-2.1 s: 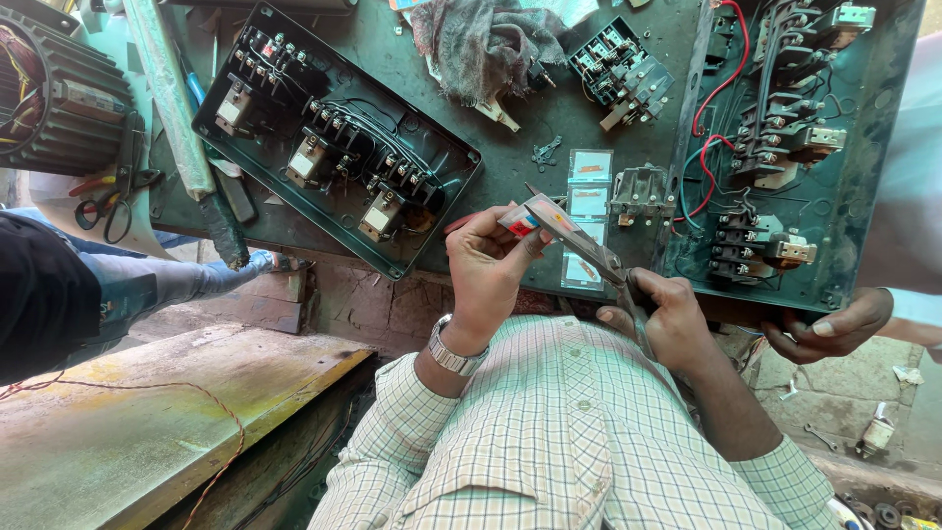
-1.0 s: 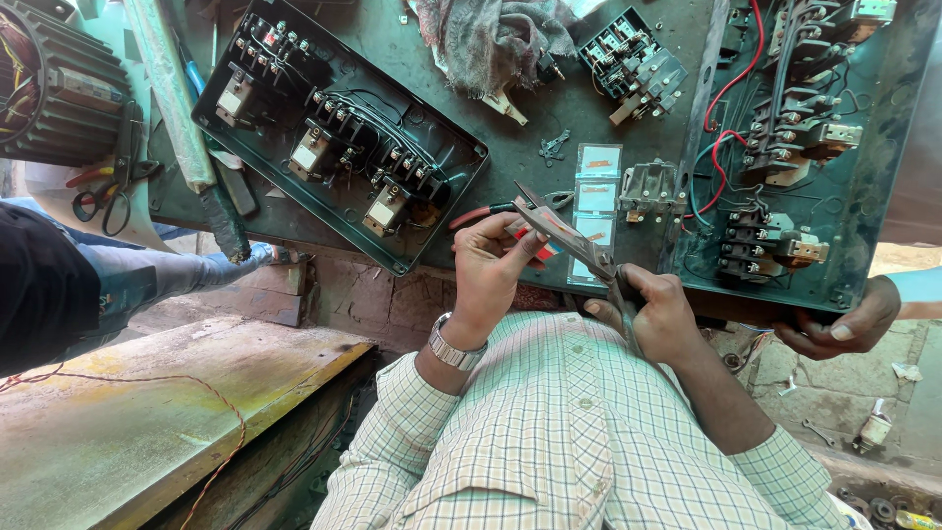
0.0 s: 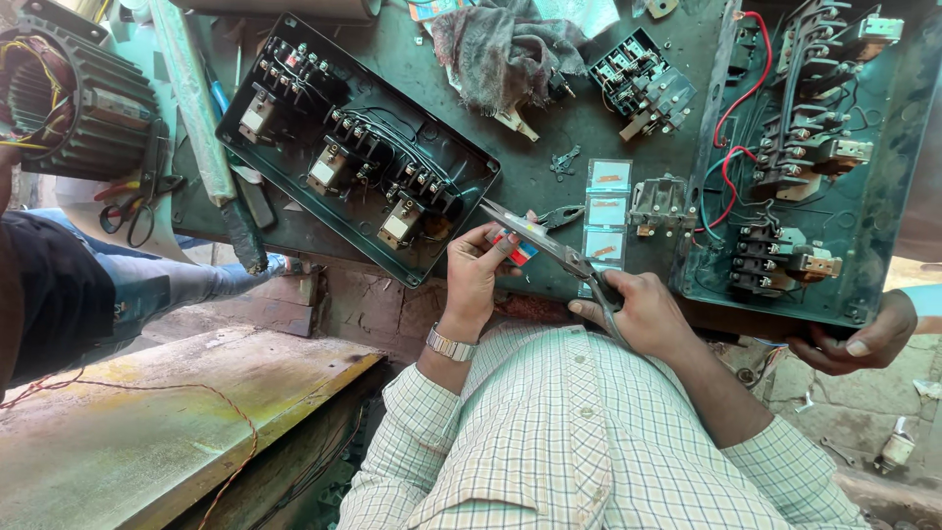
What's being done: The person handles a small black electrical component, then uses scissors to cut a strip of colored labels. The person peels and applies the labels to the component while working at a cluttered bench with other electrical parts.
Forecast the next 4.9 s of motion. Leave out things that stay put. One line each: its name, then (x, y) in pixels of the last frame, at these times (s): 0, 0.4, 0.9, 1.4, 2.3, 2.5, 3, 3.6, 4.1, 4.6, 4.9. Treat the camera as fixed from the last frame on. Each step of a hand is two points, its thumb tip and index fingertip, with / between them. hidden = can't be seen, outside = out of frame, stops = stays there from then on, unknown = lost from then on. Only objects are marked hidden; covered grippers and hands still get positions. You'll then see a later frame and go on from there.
large metal scissors: (568, 258) (565, 258) (566, 255) (565, 255) (569, 245) (551, 246) (556, 196) (482, 79) (435, 64) (438, 71) (438, 71)
single small red and blue packet: (517, 247) (520, 252) (523, 247) (528, 251) (522, 243) (509, 240) (479, 251) (481, 255) (473, 257) (457, 243) (450, 254)
red-handled pliers: (545, 221) (545, 221) (545, 221) (545, 221) (545, 221) (545, 221) (545, 221) (545, 221) (545, 221) (525, 225) (499, 219)
left hand: (514, 236)/(516, 232) (519, 241)/(522, 240) (521, 236)/(524, 233) (525, 240)/(529, 240) (520, 234)/(524, 230) (509, 238)/(511, 221) (491, 250)/(489, 222) (490, 257)/(491, 232) (481, 258)/(485, 232) (463, 242)/(469, 219) (458, 251)/(461, 226)
right hand: (572, 310)/(596, 299) (564, 314)/(593, 294) (563, 302)/(587, 296) (559, 319)/(593, 288) (565, 296)/(580, 296) (565, 285)/(565, 305) (547, 258)/(562, 258) (481, 129)/(503, 114) (453, 85)/(448, 84) (555, 236)/(536, 204) (518, 215)/(504, 204)

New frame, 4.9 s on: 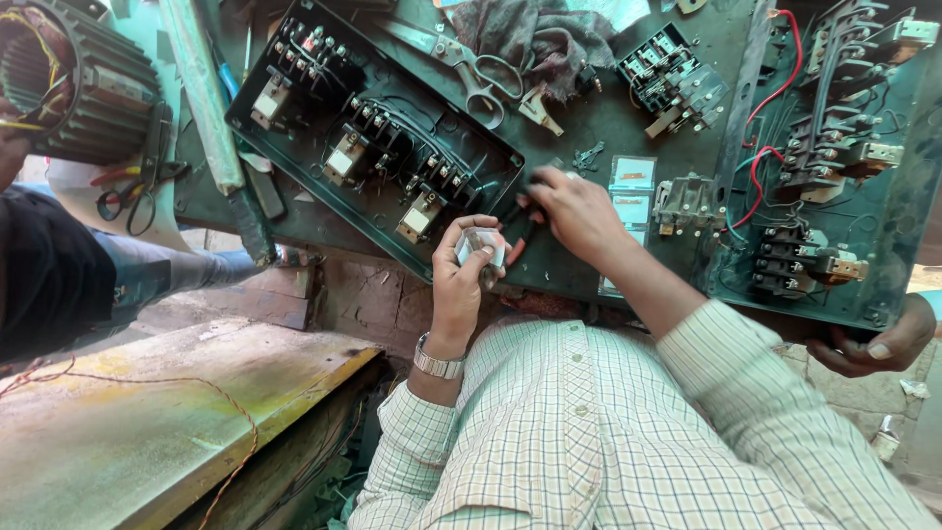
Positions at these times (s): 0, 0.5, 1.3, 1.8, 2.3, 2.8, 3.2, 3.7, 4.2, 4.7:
single small red and blue packet: (480, 249) (524, 243) (588, 235) (597, 240) (582, 239) (581, 234) (581, 232) stops
red-handled pliers: (521, 213) (577, 207) stops
left hand: (489, 246)/(492, 221) (570, 252)/(579, 218) (582, 245)/(588, 226) (592, 245)/(599, 233) (586, 249)/(596, 233) (587, 242)/(595, 229) (585, 240)/(590, 226) (592, 238)/(596, 225) (595, 237)/(598, 225) (589, 232)/(589, 218)
right hand: (546, 211)/(532, 199) (632, 222)/(623, 202) (711, 301)/(709, 283) (617, 250)/(624, 220) (594, 237)/(590, 238) (594, 228)/(590, 231) (594, 229)/(590, 234) (590, 234)/(588, 233) (585, 240)/(584, 233) (604, 239)/(588, 213)

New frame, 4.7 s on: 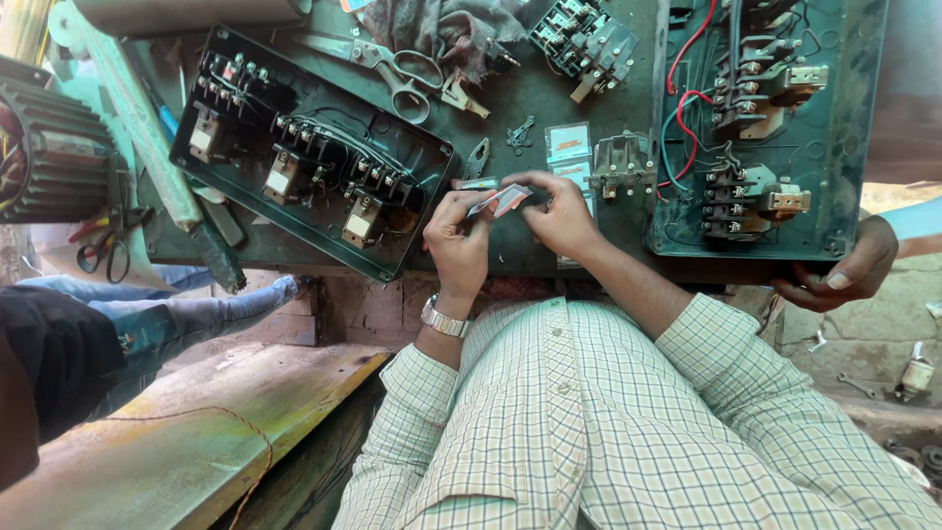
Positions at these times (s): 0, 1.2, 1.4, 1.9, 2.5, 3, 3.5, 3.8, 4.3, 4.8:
single small red and blue packet: (502, 200) (501, 216) (509, 220) (509, 209) (478, 189) (413, 93) (414, 78) stops
strip of red and blue packets: (571, 174) (571, 174) (571, 174) (571, 174) (571, 174) (571, 174) (571, 174) (561, 203) (544, 187) (544, 241)
left hand: (495, 203)/(491, 190) (505, 214)/(496, 208) (511, 216)/(507, 210) (507, 211)/(499, 206) (461, 190)/(458, 175) (463, 152)/(469, 97) (524, 217)/(527, 191) (534, 225)/(537, 202) (564, 234)/(563, 195) (590, 242)/(593, 222)
right hand: (525, 208)/(505, 185) (514, 215)/(514, 208) (523, 209)/(520, 206) (506, 216)/(502, 205) (532, 217)/(513, 197) (591, 259)/(586, 235) (578, 278)/(568, 250) (582, 282)/(574, 261) (592, 222)/(592, 211) (592, 226)/(605, 201)

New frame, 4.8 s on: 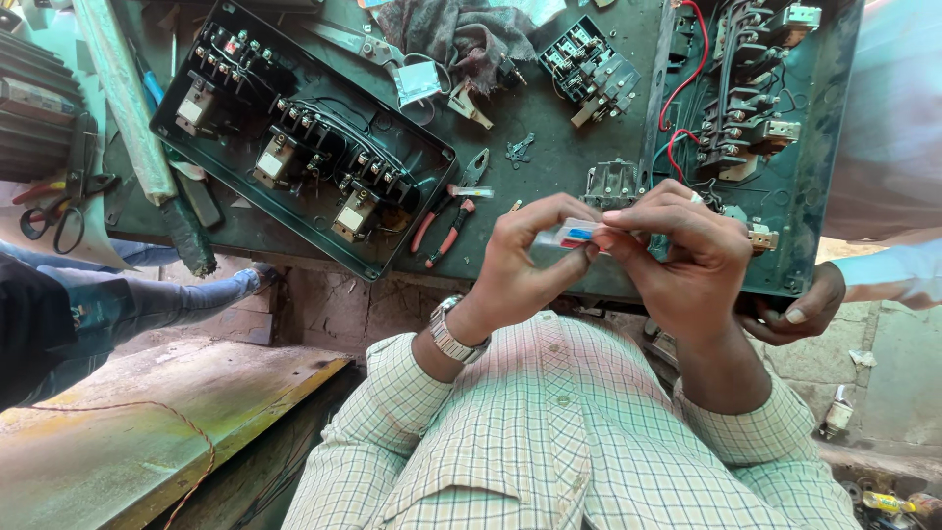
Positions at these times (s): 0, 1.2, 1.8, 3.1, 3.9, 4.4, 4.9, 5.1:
strip of red and blue packets: (575, 236) (625, 258) (674, 232) (658, 231) (658, 241) (694, 171) (671, 187) (692, 191)
left hand: (590, 252)/(596, 233) (591, 247)/(596, 237) (608, 240)/(621, 223) (590, 237)/(607, 234) (612, 245)/(615, 241) (584, 242)/(581, 234) (559, 212)/(558, 179) (570, 224)/(567, 193)
right hand: (597, 236)/(613, 213) (603, 241)/(609, 232) (630, 224)/(634, 220) (625, 224)/(629, 219) (645, 213)/(649, 206) (701, 177)/(705, 176) (596, 276)/(596, 197) (594, 281)/(586, 195)

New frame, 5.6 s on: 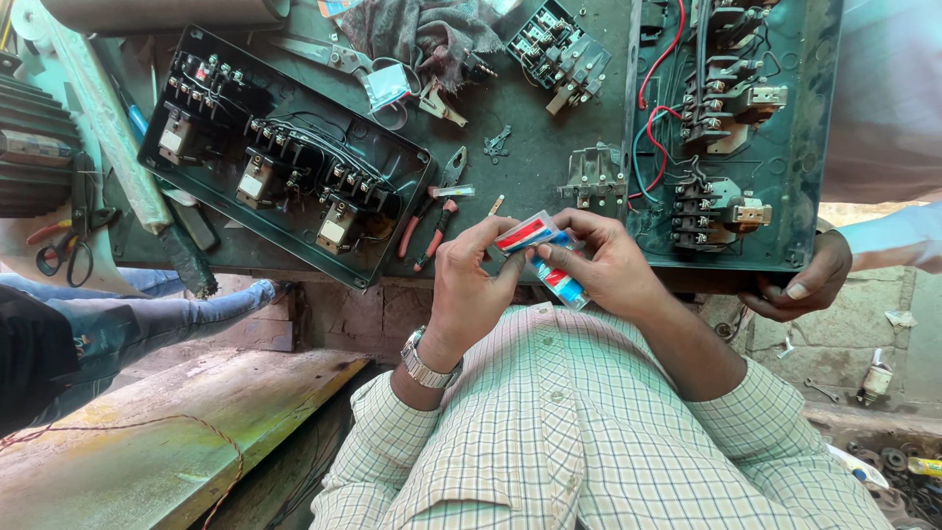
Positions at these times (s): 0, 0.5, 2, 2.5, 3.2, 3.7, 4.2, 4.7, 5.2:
strip of red and blue packets: (545, 256) (553, 272) (553, 270) (557, 267) (551, 267) (557, 264) (555, 279) (555, 279) (559, 271)
left hand: (527, 251)/(524, 230) (527, 257)/(524, 250) (529, 244)/(535, 243) (539, 251)/(538, 243) (542, 246)/(544, 248) (545, 249)/(550, 237) (540, 253)/(545, 247) (542, 254)/(545, 247) (528, 249)/(549, 232)
right hand: (542, 254)/(539, 243) (548, 257)/(543, 251) (550, 258)/(547, 247) (551, 254)/(549, 245) (544, 253)/(543, 240) (562, 242)/(563, 230) (556, 257)/(555, 243) (554, 254)/(552, 240) (569, 251)/(563, 235)

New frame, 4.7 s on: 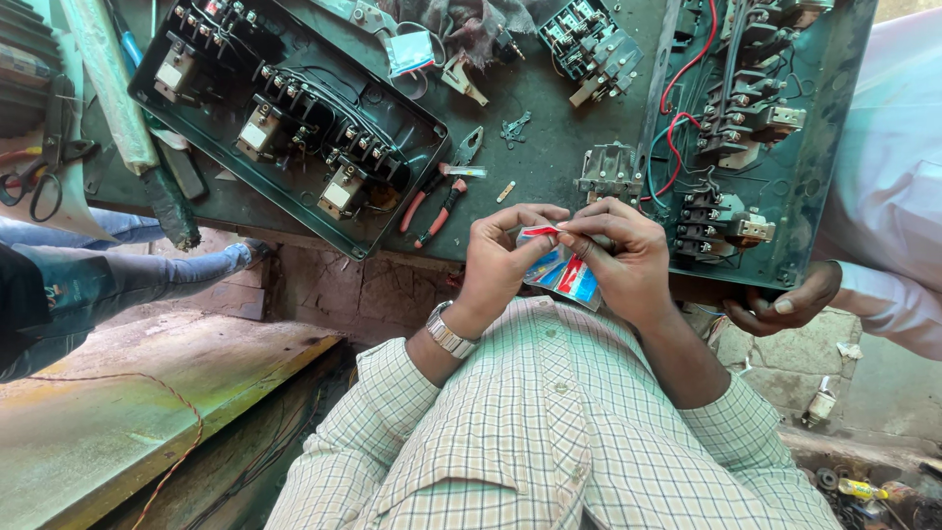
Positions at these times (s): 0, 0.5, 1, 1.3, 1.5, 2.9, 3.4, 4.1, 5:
strip of red and blue packets: (561, 265) (566, 258) (569, 258) (569, 261) (568, 253) (563, 253) (569, 243) (566, 261) (575, 282)
left hand: (550, 240)/(555, 233) (537, 234)/(560, 218) (554, 238)/(560, 219) (549, 240)/(555, 232) (550, 240)/(555, 237) (545, 228)/(550, 225) (559, 237)/(559, 230) (552, 235)/(557, 237) (556, 261)/(550, 252)
right hand: (564, 240)/(564, 226) (579, 240)/(576, 222) (576, 241)/(576, 222) (574, 242)/(575, 233) (573, 246)/(572, 234) (571, 235)/(570, 226) (576, 226)/(576, 229) (570, 244)/(572, 243) (577, 253)/(575, 241)

